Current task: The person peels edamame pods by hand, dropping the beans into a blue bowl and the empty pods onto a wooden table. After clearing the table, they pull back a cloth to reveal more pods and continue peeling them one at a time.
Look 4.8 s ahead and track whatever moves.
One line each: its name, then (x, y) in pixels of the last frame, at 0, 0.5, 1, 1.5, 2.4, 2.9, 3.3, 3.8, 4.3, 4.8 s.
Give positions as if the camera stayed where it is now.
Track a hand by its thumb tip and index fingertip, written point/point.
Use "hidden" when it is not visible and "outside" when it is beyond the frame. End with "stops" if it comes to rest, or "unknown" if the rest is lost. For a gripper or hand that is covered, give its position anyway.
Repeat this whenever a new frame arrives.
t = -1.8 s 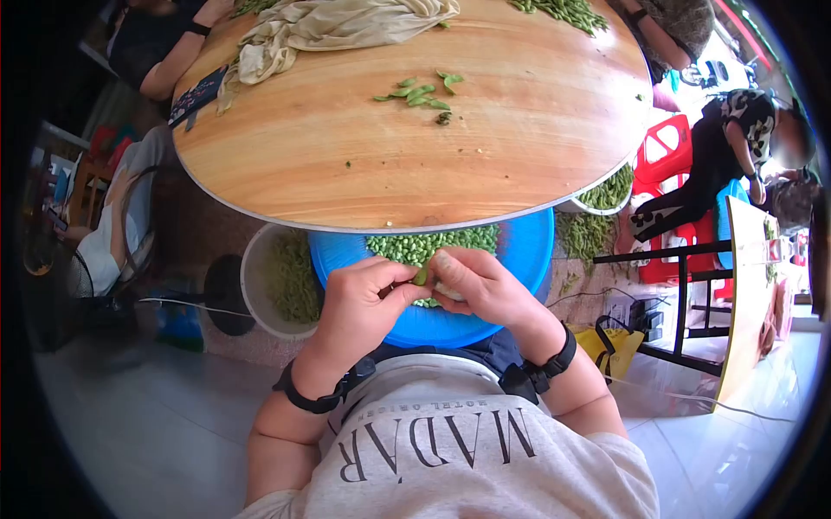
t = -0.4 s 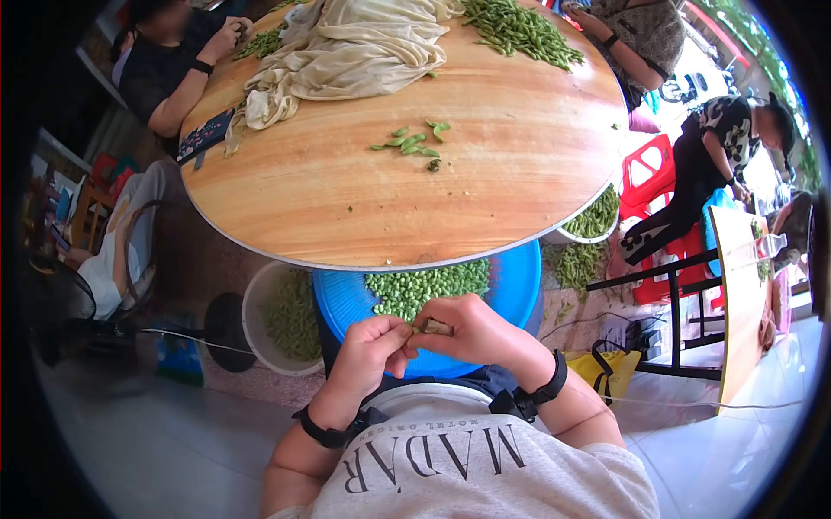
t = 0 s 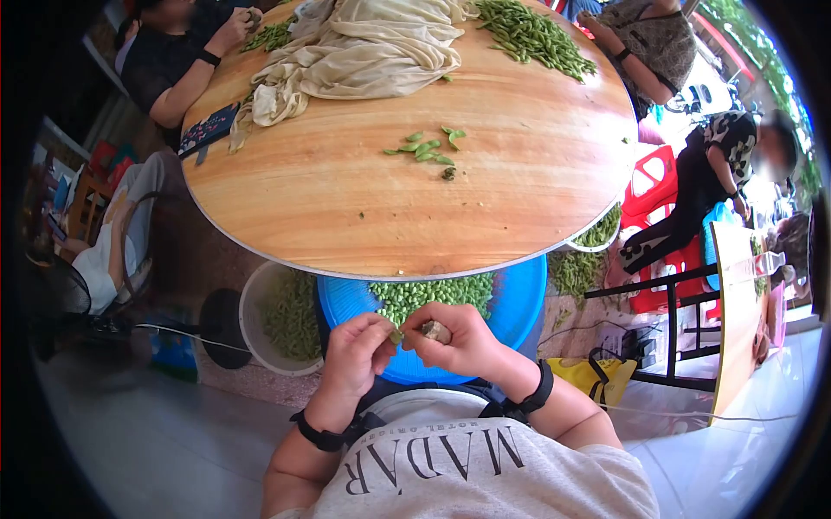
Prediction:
green edamame pod: hidden hidden hidden (400, 188) (429, 301) (432, 313) (410, 317) hidden hidden hidden
green edamame pod: hidden hidden hidden (425, 199) (425, 199) (425, 199) (425, 199) (430, 194) (435, 285) (447, 304)
small metal peeling thimble: (435, 332) hidden hidden hidden hidden hidden (459, 311) (464, 293) (470, 271) (468, 318)
left hand: (383, 320)/(392, 329) (288, 312)/(277, 299) (378, 224)/(380, 207) (390, 194)/(390, 187) (419, 309)/(422, 303) (420, 309)/(425, 309) (401, 323)/(399, 319) (295, 307)/(288, 293) (425, 289)/(432, 283) (438, 308)/(437, 301)
right hand: (413, 345)/(407, 334) (413, 143)/(412, 131) (450, 172)/(445, 164) (493, 211)/(477, 230) (439, 292)/(442, 314) (439, 322)/(444, 317) (438, 320)/(443, 310) (434, 199)/(446, 198) (442, 283)/(442, 271) (456, 285)/(447, 316)

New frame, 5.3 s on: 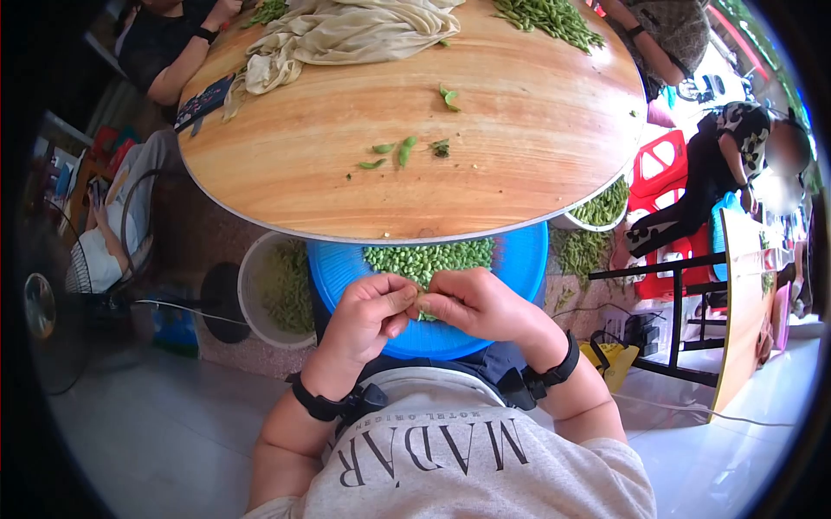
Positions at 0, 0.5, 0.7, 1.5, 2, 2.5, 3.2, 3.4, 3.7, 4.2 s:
green edamame pod: (419, 298) (405, 297) (392, 293) hidden hidden hidden hidden hidden hidden hidden
short green edamame pod: (383, 148) (383, 148) (383, 148) (356, 195) (398, 256) (421, 283) (412, 304) (401, 305) (304, 288) hidden
long green edamame pod: (405, 151) (405, 151) (405, 151) (405, 151) (405, 151) (405, 151) (405, 151) (405, 151) (405, 151) (374, 187)
small metal peeling thimble: (439, 290) (427, 296) (413, 292) (382, 162) (432, 236) (438, 258) (445, 287) (432, 288) (443, 230) (419, 188)
left hand: (410, 284)/(415, 291) (393, 300)/(398, 299) (385, 295)/(389, 293) (338, 233)/(335, 209) (394, 268)/(393, 259) (416, 289)/(409, 284) (408, 286)/(412, 294) (399, 290)/(403, 297) (295, 280)/(294, 269) (340, 227)/(351, 216)
right hand: (424, 306)/(433, 307) (413, 306)/(410, 290) (401, 303)/(397, 286) (355, 180)/(357, 181) (407, 237)/(407, 250) (426, 269)/(426, 296) (417, 301)/(432, 288) (408, 309)/(411, 292) (418, 248)/(426, 235) (391, 199)/(397, 204)

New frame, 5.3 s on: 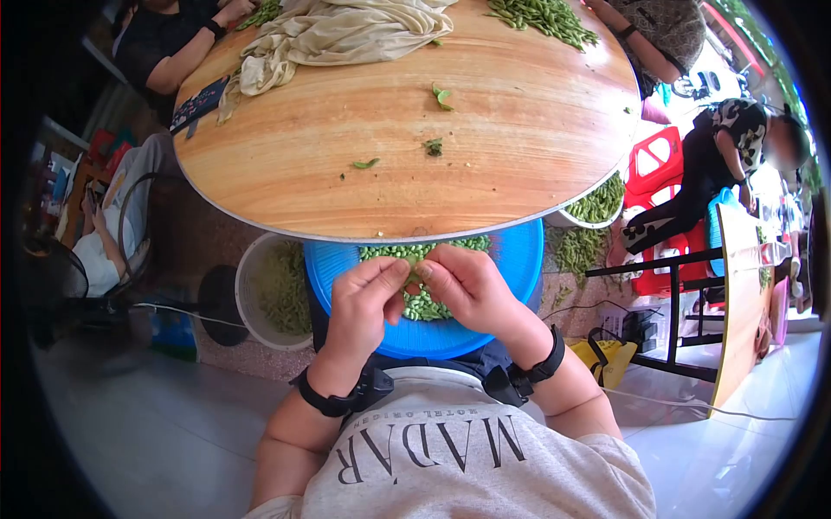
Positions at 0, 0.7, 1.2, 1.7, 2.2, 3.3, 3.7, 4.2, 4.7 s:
long green edamame pod: (414, 272) (419, 286) (412, 300) (395, 289) hidden hidden hidden hidden hidden
small metal peeling thimble: hidden (450, 280) (440, 301) (466, 282) (287, 275) (270, 268) (339, 238) (304, 236) (442, 39)
left hand: (401, 260)/(414, 272) (416, 295)/(424, 296) (410, 297)/(409, 307) (400, 297)/(391, 275) (249, 261)/(284, 255) (242, 237)/(269, 229) (323, 216)/(333, 196) (275, 216)/(296, 197) (319, 79)/(315, 26)
right hand: (422, 268)/(424, 281) (427, 292)/(430, 281) (413, 317)/(419, 293) (452, 287)/(451, 267) (293, 229)/(291, 183) (596, 118)/(599, 106) (587, 176)/(591, 150) (602, 218)/(631, 194) (446, 27)/(426, 31)

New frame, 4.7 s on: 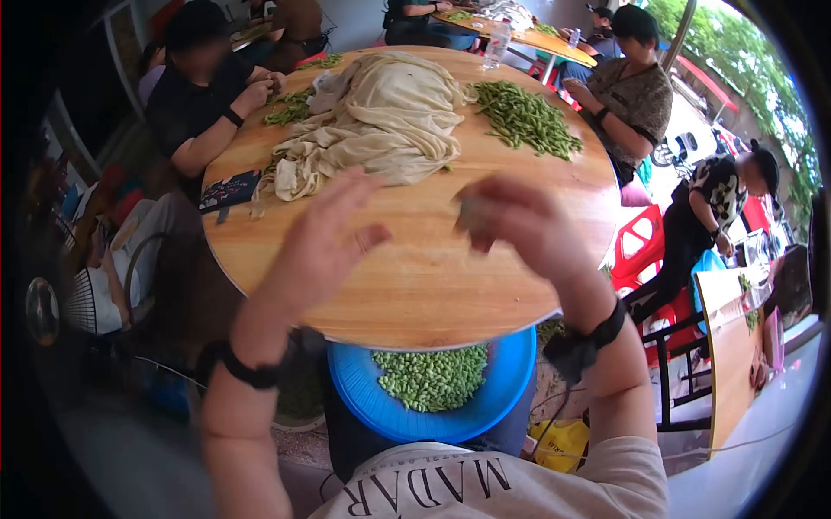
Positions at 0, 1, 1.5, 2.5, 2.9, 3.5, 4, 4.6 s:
beige cloth: (383, 123) (387, 88) (362, 93) (380, 102) (380, 102) (385, 111) (381, 131) (381, 131)
heap of edamame pods: hidden (382, 149) (382, 149) (385, 167) (394, 195) (401, 235) (401, 235) (422, 252)
left hand: (382, 235)/(375, 182) (368, 113)/(366, 103) (307, 117)/(304, 106) (369, 114)/(373, 112) (382, 137)/(381, 143) (327, 119)/(321, 94) (309, 184)/(301, 179) (415, 207)/(399, 192)
right hand: (477, 209)/(460, 202) (406, 119)/(413, 112) (411, 101)/(417, 100) (398, 120)/(402, 109) (416, 147)/(417, 143) (443, 138)/(441, 124) (469, 172)/(470, 165) (438, 196)/(437, 190)

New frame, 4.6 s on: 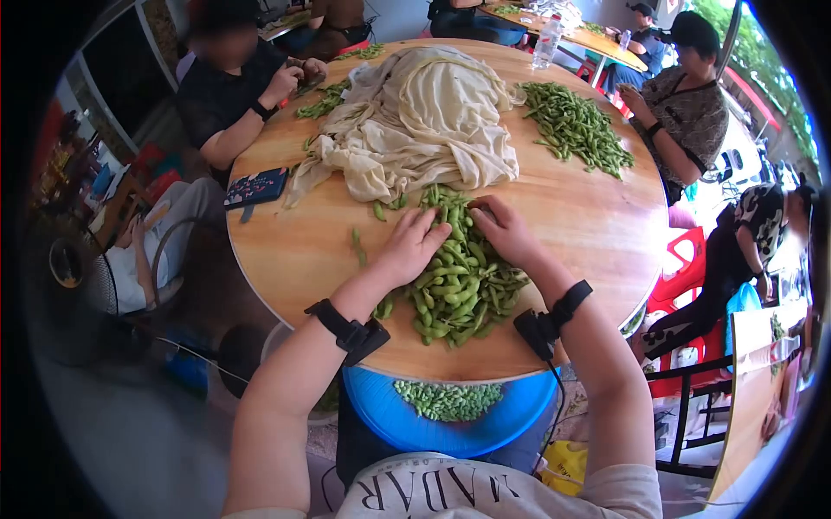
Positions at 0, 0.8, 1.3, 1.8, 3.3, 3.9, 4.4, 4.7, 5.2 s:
small metal peeling thimble: hidden hidden hidden hidden (464, 412) (475, 410) (461, 425) (448, 428) hidden
green edamame pod: hidden hidden hidden (356, 231) (429, 399) (441, 405) (437, 411) (430, 414) (432, 416)
left hand: (447, 228)/(431, 206) (410, 192)/(406, 183) (440, 204)/(438, 202) (354, 193)/(353, 187) (425, 400)/(431, 393) (438, 413)/(443, 401) (431, 419)/(434, 408) (425, 421)/(426, 411) (431, 416)/(432, 414)
right hand: (474, 215)/(474, 207) (604, 325)/(603, 314) (603, 334)/(602, 324) (609, 353)/(610, 335) (470, 402)/(447, 388) (483, 397)/(461, 396) (461, 403)/(448, 416) (445, 406)/(437, 422) (443, 415)/(439, 419)

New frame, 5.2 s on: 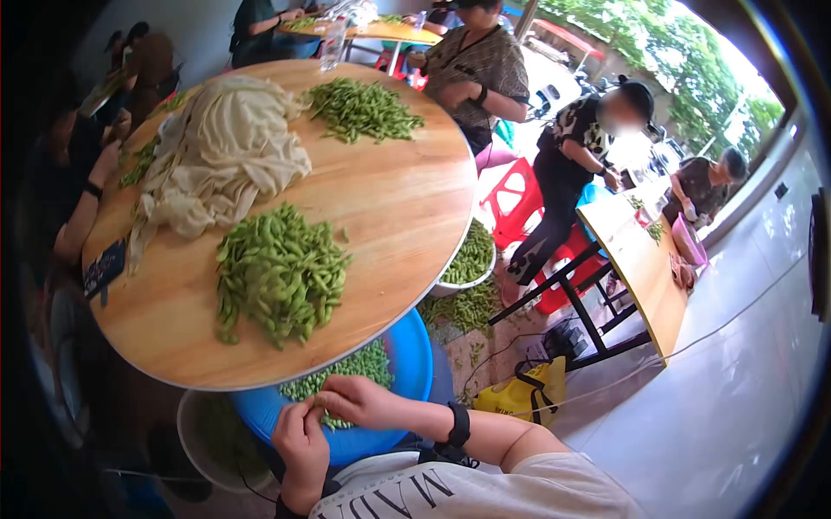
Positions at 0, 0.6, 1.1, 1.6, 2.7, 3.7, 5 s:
small metal peeling thimble: hidden hidden (342, 400) (351, 406) hidden hidden (360, 395)
green edamame pod: (227, 336) (227, 336) (227, 336) (227, 336) (309, 398) (325, 400) (306, 423)
left hand: (313, 404)/(312, 402) (316, 394)/(322, 393) (306, 416)/(312, 416) (213, 401)/(212, 383) (306, 409)/(298, 393) (310, 397)/(318, 395) (293, 425)/(294, 414)
right hand: (319, 397)/(323, 404) (329, 399)/(334, 396) (328, 418)/(330, 407) (347, 417)/(333, 409) (302, 389)/(309, 407) (330, 403)/(331, 402) (349, 399)/(347, 389)

